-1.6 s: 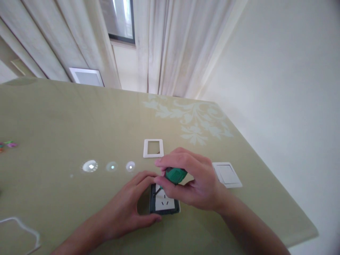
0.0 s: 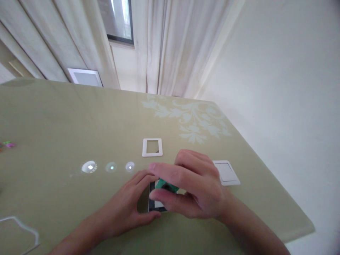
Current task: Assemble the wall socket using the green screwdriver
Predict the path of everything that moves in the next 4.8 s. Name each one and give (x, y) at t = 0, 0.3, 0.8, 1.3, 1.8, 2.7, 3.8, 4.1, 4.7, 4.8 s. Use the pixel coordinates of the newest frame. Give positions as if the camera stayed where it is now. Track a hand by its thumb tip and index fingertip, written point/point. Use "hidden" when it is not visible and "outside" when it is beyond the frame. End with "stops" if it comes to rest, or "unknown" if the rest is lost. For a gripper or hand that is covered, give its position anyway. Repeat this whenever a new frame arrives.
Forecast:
green screwdriver: (165, 185) (166, 183) (163, 184) (169, 183) (164, 182) (167, 179) (173, 192) (164, 185) (166, 178) (167, 178)
right hand: (156, 196)/(146, 170) (160, 193)/(151, 166) (166, 191)/(148, 168) (160, 191)/(155, 171) (169, 190)/(150, 162) (165, 191)/(151, 160) (152, 206)/(161, 183) (163, 197)/(147, 173) (155, 193)/(153, 169) (156, 190)/(155, 165)

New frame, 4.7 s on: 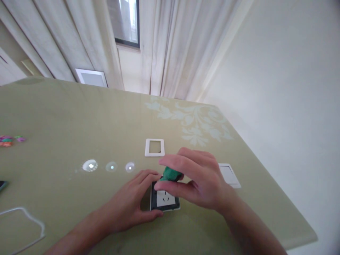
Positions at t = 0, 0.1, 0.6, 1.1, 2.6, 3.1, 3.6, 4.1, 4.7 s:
green screwdriver: (171, 174) (172, 174) (171, 174) (168, 186) (166, 177) (170, 178) (202, 162) (192, 157) (196, 155)
five-hole wall socket: (165, 194) (165, 193) (165, 193) (166, 194) (166, 194) (166, 194) (167, 200) (176, 209) (176, 209)
left hand: (158, 210)/(164, 181) (159, 211)/(164, 181) (158, 209)/(164, 181) (159, 208)/(164, 181) (158, 207)/(163, 181) (158, 205)/(163, 182) (158, 213)/(164, 181) (154, 150)/(156, 151) (156, 147)/(157, 151)
right hand: (160, 188)/(158, 165) (161, 185)/(160, 162) (162, 186)/(161, 170) (166, 197)/(162, 182) (169, 185)/(148, 154) (151, 199)/(166, 173) (185, 157)/(202, 159) (189, 154)/(183, 151) (194, 150)/(188, 149)

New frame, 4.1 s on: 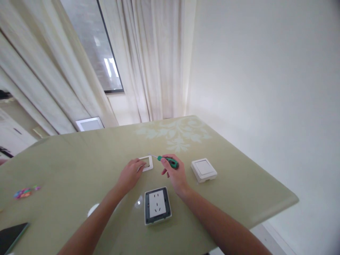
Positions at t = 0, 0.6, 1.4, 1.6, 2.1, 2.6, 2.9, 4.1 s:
green screwdriver: (167, 161) (170, 159) (172, 157) (172, 157) (172, 158) (172, 157) (172, 156) (146, 154)
five-hole wall socket: (157, 205) (157, 205) (157, 205) (157, 205) (157, 205) (161, 199) (161, 200) (138, 190)
left hand: (143, 167)/(147, 168) (146, 164)/(148, 168) (164, 197)/(167, 202) (165, 204)/(165, 209) (166, 200)/(168, 206) (171, 206)/(170, 202) (167, 210)/(166, 195) (142, 199)/(145, 180)
right hand: (161, 158)/(162, 159) (166, 155)/(166, 157) (169, 152)/(169, 156) (169, 153)/(169, 156) (170, 152)/(169, 156) (169, 153)/(169, 156) (169, 152)/(169, 154) (136, 150)/(142, 158)

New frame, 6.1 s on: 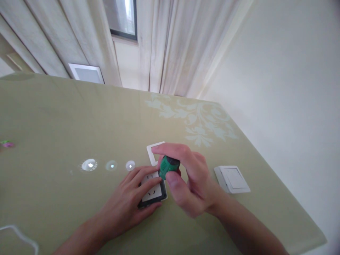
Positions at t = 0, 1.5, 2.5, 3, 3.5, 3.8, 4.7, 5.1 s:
green screwdriver: (168, 167) (180, 166) (181, 169) (180, 170) (178, 172) (178, 168) (175, 172) (176, 167)
left hand: (156, 198)/(164, 180) (156, 197)/(163, 179) (155, 198)/(163, 179) (156, 198)/(158, 169) stops
right hand: (161, 176)/(153, 154) (174, 168)/(166, 149) (169, 172)/(170, 160) (174, 173)/(166, 152) (178, 173)/(160, 148) (173, 172)/(163, 146) (177, 176)/(160, 154) (168, 170)/(172, 153)

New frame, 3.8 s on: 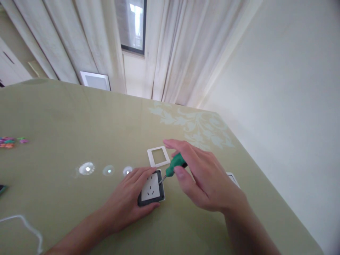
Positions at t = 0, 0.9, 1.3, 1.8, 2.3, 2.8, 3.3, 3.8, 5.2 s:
green screwdriver: (176, 165) (173, 167) (174, 164) (173, 162) (174, 165) (203, 148) (190, 157) (191, 156) (248, 155)
five-hole wall socket: (151, 188) (152, 187) (152, 187) (151, 186) (152, 188) (157, 190) (164, 205) (164, 205) (166, 189)
white square cover frame: (158, 157) (158, 157) (158, 157) (158, 157) (158, 157) (158, 157) (158, 157) (149, 164) (168, 187)
left hand: (156, 199)/(158, 170) (155, 199)/(158, 171) (155, 198)/(158, 170) (155, 197)/(159, 170) (155, 198)/(158, 171) (160, 203)/(163, 175) (148, 174)/(153, 167) (148, 173)/(143, 175) (162, 204)/(170, 181)
right hand: (172, 168)/(164, 146) (175, 170)/(162, 152) (167, 166)/(171, 152) (172, 164)/(166, 151) (173, 170)/(163, 146) (196, 147)/(204, 140) (196, 159)/(199, 159) (198, 157)/(200, 158) (244, 158)/(243, 153)

